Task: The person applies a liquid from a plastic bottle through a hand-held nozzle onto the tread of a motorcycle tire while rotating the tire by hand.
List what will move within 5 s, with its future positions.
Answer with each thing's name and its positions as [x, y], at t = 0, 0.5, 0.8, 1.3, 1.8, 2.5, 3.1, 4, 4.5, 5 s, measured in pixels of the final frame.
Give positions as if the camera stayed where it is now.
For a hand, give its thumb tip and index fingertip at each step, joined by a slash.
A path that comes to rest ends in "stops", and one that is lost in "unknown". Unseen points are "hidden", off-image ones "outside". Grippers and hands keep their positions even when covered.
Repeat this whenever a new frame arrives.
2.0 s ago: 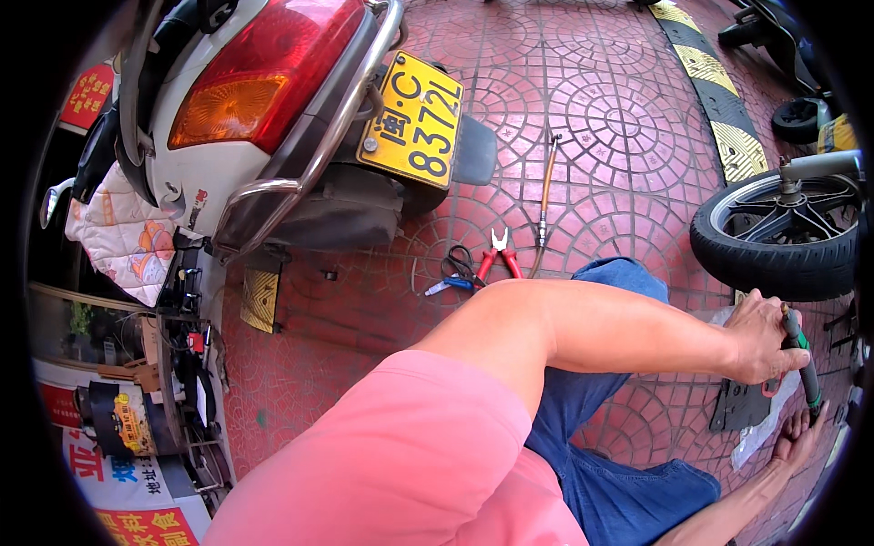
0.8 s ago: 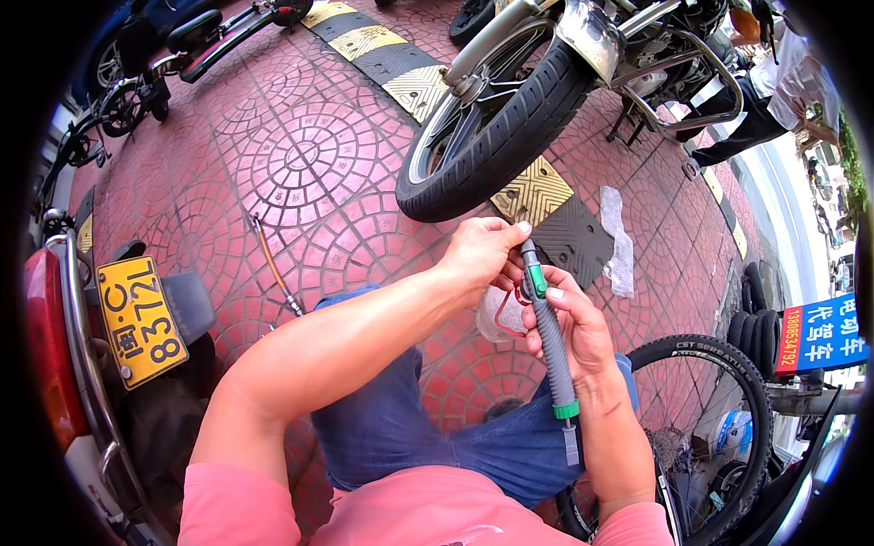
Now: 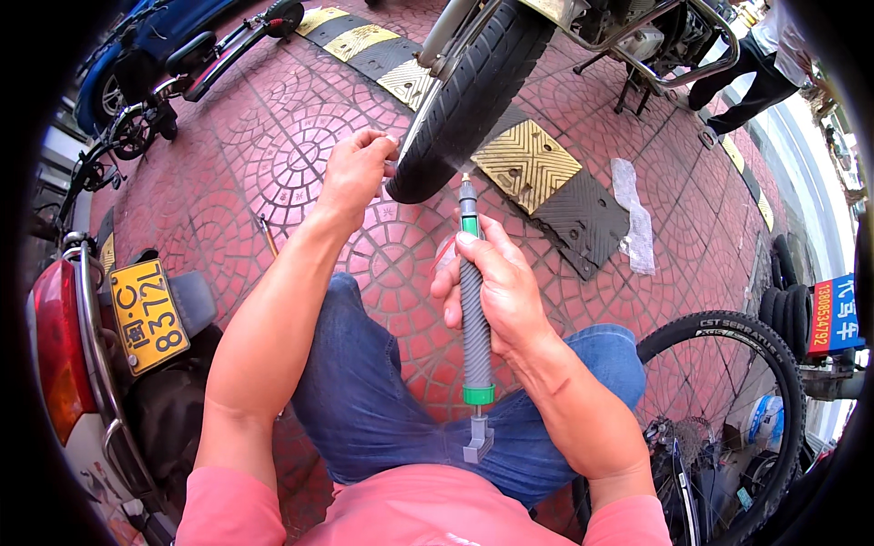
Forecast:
grey and green pump sprayer on clear plastic bottle: [472, 289] [449, 277] [447, 281] [439, 296] [442, 312] [434, 320] [410, 246] [423, 307] [445, 317] [486, 303]
motorcycle front wheel with black tire: [467, 96] [465, 93] [472, 96] [469, 96] [448, 101] [442, 105] [450, 86] [445, 100] [445, 100] [454, 97]
left hand: [396, 137]/[400, 145] [394, 133]/[405, 156] [390, 122]/[405, 151] [379, 136]/[377, 154] [395, 172]/[419, 182] [395, 173]/[418, 208] [380, 158]/[389, 174] [410, 141]/[423, 144] [426, 145]/[437, 136] [463, 90]/[475, 114]
right hand: [467, 230]/[455, 225] [457, 208]/[432, 208] [458, 213]/[435, 208] [445, 232]/[428, 232] [444, 260]/[426, 252] [429, 273]/[422, 270] [425, 181]/[410, 175] [421, 259]/[417, 257] [443, 267]/[432, 265] [482, 254]/[469, 244]

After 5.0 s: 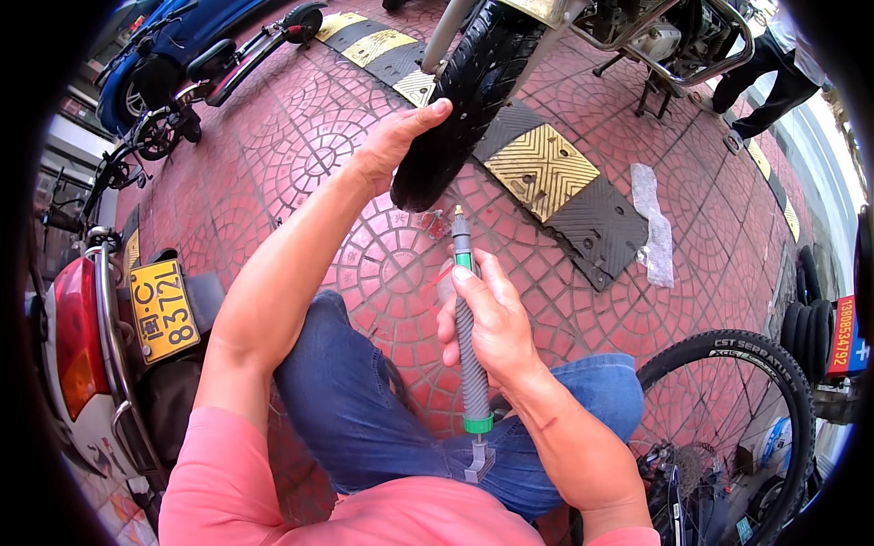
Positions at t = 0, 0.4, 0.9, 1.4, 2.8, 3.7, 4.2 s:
grey and green pump sprayer on clear plastic bottle: [468, 317] [460, 320] [412, 335] [407, 272] [513, 288] [433, 343] [423, 331]
left hand: [446, 98]/[467, 121] [439, 61]/[460, 94] [400, 108]/[429, 141] [397, 112]/[431, 143] [416, 47]/[447, 83] [405, 133]/[412, 162] [396, 136]/[406, 168]
right hand: [461, 268]/[456, 256] [450, 278]/[447, 267] [402, 287]/[398, 284] [410, 203]/[396, 198] [521, 221]/[492, 222] [419, 302]/[417, 297] [422, 281]/[415, 268]

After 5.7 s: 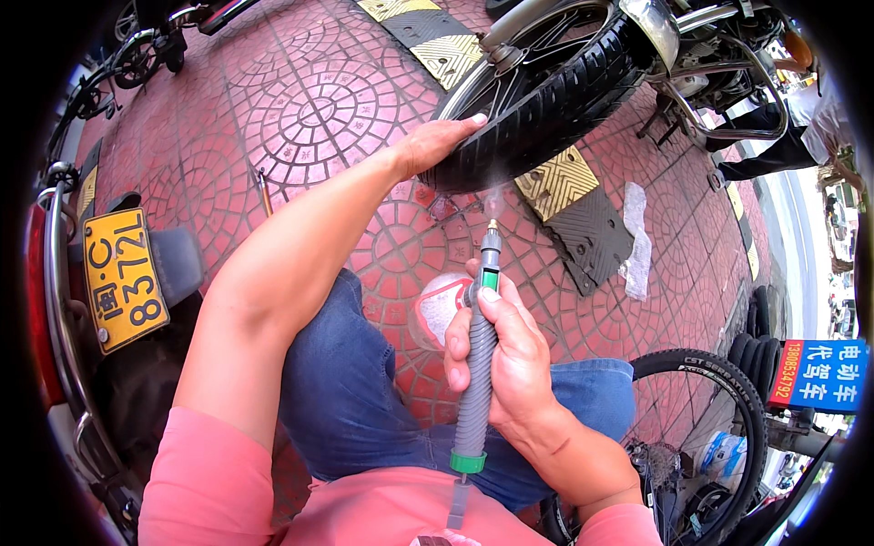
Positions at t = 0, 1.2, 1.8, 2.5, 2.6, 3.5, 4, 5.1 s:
grey and green pump sprayer on clear plastic bottle: [479, 334] [573, 364] [488, 338] [486, 315] [524, 304] [499, 329] [507, 322] [531, 323]
left hand: [482, 117]/[480, 144] [495, 52]/[497, 96] [465, 93]/[458, 130] [475, 113]/[463, 144] [475, 111]/[464, 141] [475, 109]/[466, 132] [475, 110]/[477, 124] [474, 122]/[484, 132]
right hand: [493, 291]/[469, 270] [604, 315]/[551, 281] [495, 293]/[473, 270] [499, 259]/[469, 243] [543, 249]/[510, 222] [498, 283]/[475, 276] [506, 275]/[485, 266] [540, 272]/[514, 256]

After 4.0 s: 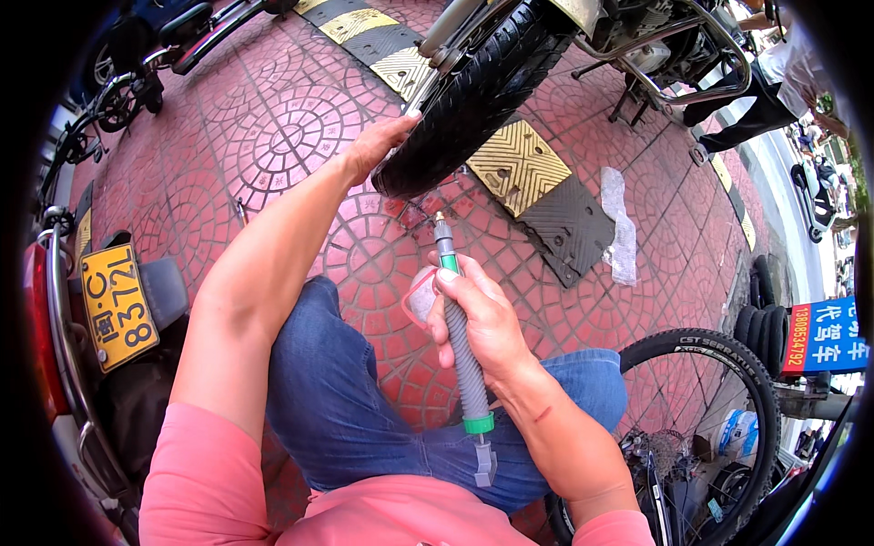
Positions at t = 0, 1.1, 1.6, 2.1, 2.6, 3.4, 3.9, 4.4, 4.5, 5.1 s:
grey and green pump sprayer on clear plastic bottle: [456, 317] [477, 314] [559, 304] [550, 283] [461, 258] [394, 331] [423, 340] [481, 303] [500, 291] [579, 243]
left hand: [418, 116]/[426, 129] [422, 127]/[435, 137] [441, 93]/[461, 120] [463, 56]/[488, 85] [445, 43]/[463, 60] [400, 77]/[423, 104] [422, 106]/[421, 130] [421, 102]/[427, 123] [418, 103]/[423, 123] [416, 104]/[415, 124]
right hand: [445, 269]/[432, 264] [475, 261]/[454, 250] [591, 243]/[546, 221] [587, 217]/[531, 199] [483, 187]/[448, 172] [388, 287]/[380, 277] [420, 297]/[412, 282] [490, 251]/[459, 236] [513, 236]/[477, 222] [601, 188]/[562, 164]

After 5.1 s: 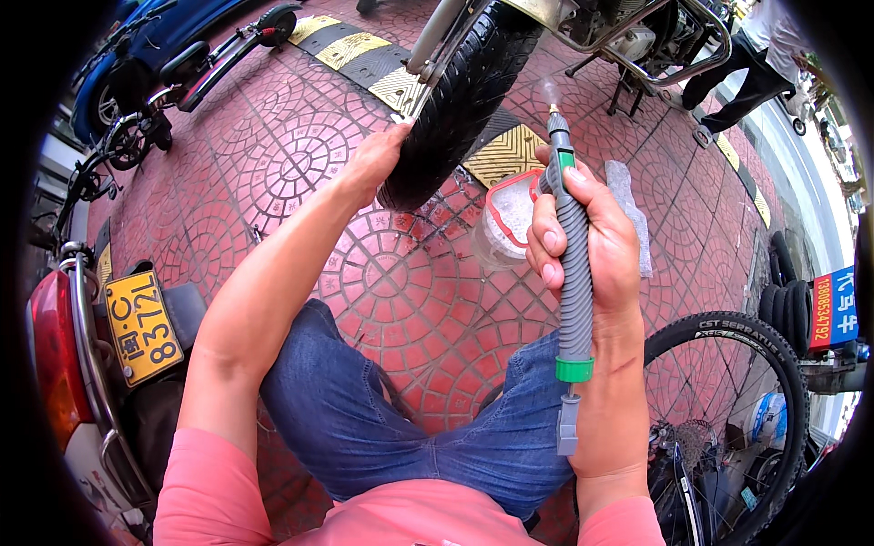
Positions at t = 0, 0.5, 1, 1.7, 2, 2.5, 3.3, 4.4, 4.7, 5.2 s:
grey and green pump sprayer on clear plastic bottle: [567, 229] [505, 289] [441, 333] [448, 336] [461, 333] [488, 335] [508, 281] [416, 322] [412, 337] [447, 333]
left hand: [407, 119]/[411, 139] [388, 127]/[397, 152] [400, 127]/[414, 144] [410, 141]/[419, 148] [417, 148]/[419, 150] [416, 158]/[422, 154] [415, 101]/[441, 119] [417, 107]/[425, 133] [416, 110]/[429, 131] [417, 111]/[433, 130]
right hand: [580, 172]/[540, 155] [506, 240]/[477, 236] [419, 287]/[414, 302] [417, 305]/[424, 300] [428, 307]/[436, 300] [460, 300]/[460, 290] [516, 225]/[475, 202] [403, 277]/[396, 265] [399, 297]/[392, 287] [434, 293]/[424, 282]

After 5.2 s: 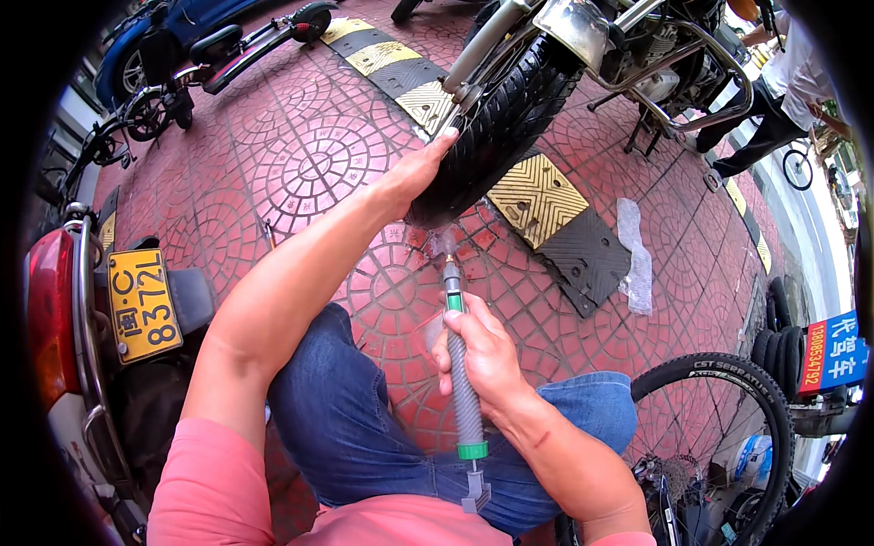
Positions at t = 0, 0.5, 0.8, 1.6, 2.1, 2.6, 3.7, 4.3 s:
grey and green pump sprayer on clear plastic bottle: [459, 352] [509, 325] [550, 293] [508, 340] [463, 363] [476, 362] [558, 305] [540, 335]
motorcycle front wheel with black tire: [492, 130] [491, 127] [490, 127] [483, 128] [482, 129] [481, 127] [475, 124] [481, 128]
left hand: [452, 131]/[462, 152] [452, 130]/[461, 150] [450, 130]/[458, 147] [444, 149]/[460, 160] [432, 157]/[447, 167] [430, 150]/[447, 158] [430, 115]/[441, 142] [441, 141]/[460, 150]
right hand: [452, 313]/[441, 301] [512, 280]/[486, 268] [563, 248]/[529, 231] [509, 294]/[486, 282] [446, 322]/[444, 316] [458, 322]/[458, 315] [571, 261]/[530, 249] [542, 297]/[515, 283]

